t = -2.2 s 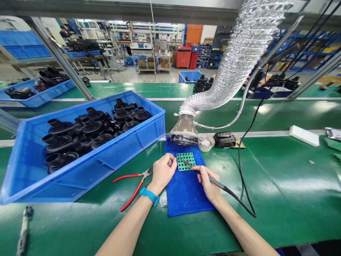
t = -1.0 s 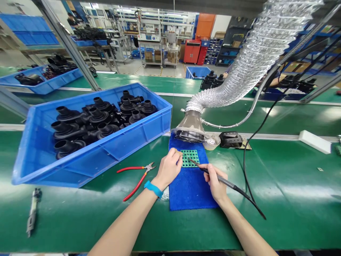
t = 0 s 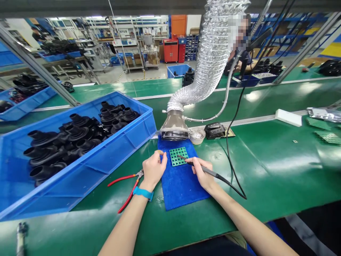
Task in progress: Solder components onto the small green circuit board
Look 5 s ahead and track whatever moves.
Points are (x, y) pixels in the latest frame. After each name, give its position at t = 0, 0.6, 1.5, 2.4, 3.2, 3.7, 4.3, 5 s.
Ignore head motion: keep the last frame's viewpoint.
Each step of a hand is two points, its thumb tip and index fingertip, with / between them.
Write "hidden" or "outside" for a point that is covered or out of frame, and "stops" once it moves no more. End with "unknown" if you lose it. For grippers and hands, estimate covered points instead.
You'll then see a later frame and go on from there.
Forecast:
gray soldering iron: (202, 169) (202, 168) (203, 171) (204, 173) (208, 173) (223, 157) (208, 178) (204, 178)
thin solder wire: (166, 153) (165, 153) (173, 158) (173, 156) (173, 156) (167, 152) (173, 157) (177, 160)
left hand: (164, 153)/(163, 157) (164, 154)/(164, 157) (171, 158)/(172, 160) (171, 156)/(172, 158) (171, 156)/(172, 158) (165, 156)/(164, 157) (172, 157)/(173, 160) (176, 160)/(176, 163)
right hand: (193, 157)/(185, 163) (192, 158)/(184, 165) (194, 160)/(185, 168) (193, 162)/(185, 169) (198, 161)/(188, 167) (217, 143)/(205, 142) (201, 166)/(189, 171) (195, 167)/(186, 171)

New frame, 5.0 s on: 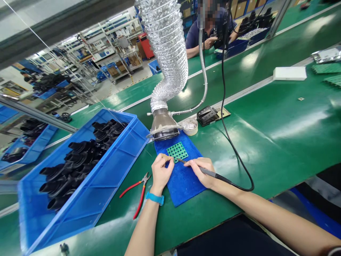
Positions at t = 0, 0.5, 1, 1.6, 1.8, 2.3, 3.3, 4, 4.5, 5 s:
gray soldering iron: (201, 169) (202, 170) (202, 172) (199, 171) (196, 173) (201, 168) (188, 156) (186, 156) (189, 154) (200, 149)
thin solder wire: (174, 158) (175, 159) (170, 157) (177, 162) (182, 168) (155, 153) (156, 152) (160, 153) stops
left hand: (172, 158)/(174, 161) (174, 160)/(177, 161) (168, 157)/(170, 157) (176, 162)/(178, 166) (183, 167)/(184, 175) (148, 155)/(149, 158) (153, 153)/(154, 158) (158, 153)/(159, 157) stops
right hand: (190, 161)/(183, 166) (189, 162)/(183, 167) (190, 164)/(184, 170) (188, 162)/(184, 161) (186, 166)/(184, 168) (190, 160)/(188, 162) (178, 149)/(173, 151) (176, 151)/(174, 151) (178, 149)/(176, 151) (189, 142)/(185, 143)

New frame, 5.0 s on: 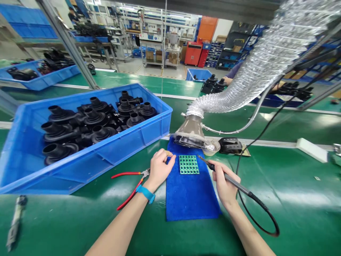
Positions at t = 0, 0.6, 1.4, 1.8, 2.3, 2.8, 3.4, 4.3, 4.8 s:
gray soldering iron: (225, 176) (230, 179) (206, 173) (208, 174) (206, 176) (206, 177) (207, 177) (209, 176) (234, 175)
left hand: (173, 155)/(172, 159) (174, 156)/(174, 159) (171, 155)/(172, 159) (172, 156)/(172, 160) (173, 157)/(174, 160) (176, 159)/(177, 163) (178, 161)/(179, 164) (177, 159)/(177, 163) (175, 158)/(177, 160)
right hand: (216, 163)/(208, 161) (224, 167)/(216, 161) (197, 164)/(191, 162) (198, 164)/(192, 163) (197, 165)/(191, 165) (197, 166)/(191, 165) (197, 166)/(191, 165) (199, 165)/(193, 166) (232, 164)/(223, 159)

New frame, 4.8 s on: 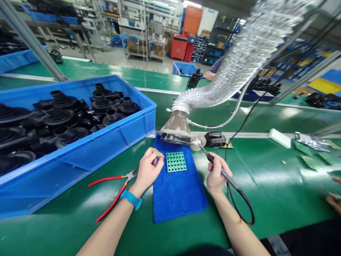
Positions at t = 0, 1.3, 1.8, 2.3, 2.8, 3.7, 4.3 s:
gray soldering iron: (220, 169) (197, 175) (196, 176) (198, 176) (204, 177) (205, 184) (197, 182)
left hand: (162, 157)/(164, 159) (167, 158)/(166, 161) (167, 158)/(166, 162) (168, 158)/(166, 162) (166, 159)/(166, 161) (155, 159)/(153, 162) (155, 160)/(155, 163)
right hand: (218, 158)/(209, 154) (188, 163)/(180, 163) (187, 163)/(179, 164) (189, 163)/(181, 164) (194, 164)/(186, 162) (197, 172)/(187, 168) (187, 170)/(179, 167)

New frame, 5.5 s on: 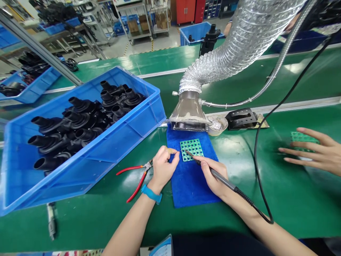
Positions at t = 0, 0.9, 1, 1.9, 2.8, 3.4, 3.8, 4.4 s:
gray soldering iron: (214, 173) (216, 172) (216, 172) (244, 165) (217, 176) (214, 181) (216, 182) (229, 181)
thin solder wire: (180, 151) (180, 152) (180, 153) (179, 148) (181, 154) (185, 156) (183, 152) (180, 156)
left hand: (177, 152)/(177, 155) (178, 153)/(178, 155) (177, 153)/(177, 156) (175, 151)/(176, 152) (178, 154)/(180, 157) (184, 158)/(185, 158) (178, 155)/(184, 153) (176, 157)/(177, 158)
right hand: (202, 163)/(193, 157) (204, 163)/(194, 158) (205, 162)/(195, 158) (233, 148)/(224, 141) (205, 163)/(196, 162) (202, 167)/(194, 165) (203, 168)/(196, 166) (215, 165)/(203, 163)

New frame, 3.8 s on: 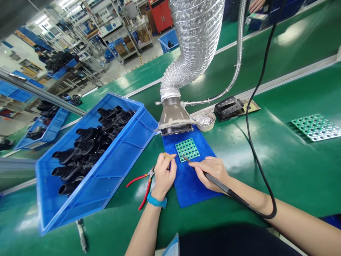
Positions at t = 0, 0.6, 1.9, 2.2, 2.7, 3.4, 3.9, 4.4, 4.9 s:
gray soldering iron: (209, 177) (219, 174) (213, 161) (213, 161) (219, 159) (224, 157) (222, 156) (226, 157) (228, 159)
thin solder wire: (177, 154) (175, 159) (168, 159) (169, 160) (172, 159) (177, 159) (179, 159) (182, 158) (178, 157)
left hand: (173, 158)/(178, 155) (171, 160)/(172, 161) (163, 161)/(163, 164) (165, 161)/(165, 166) (168, 161)/(170, 165) (173, 160)/(174, 166) (176, 160)/(177, 165) (180, 161)/(182, 164) (175, 160)/(178, 160)
right hand: (195, 166)/(188, 165) (204, 161)/(194, 161) (201, 151)/(197, 162) (201, 152)/(196, 163) (206, 149)/(200, 161) (211, 146)/(205, 159) (209, 146)/(203, 159) (213, 146)/(207, 160) (215, 148)/(208, 161)

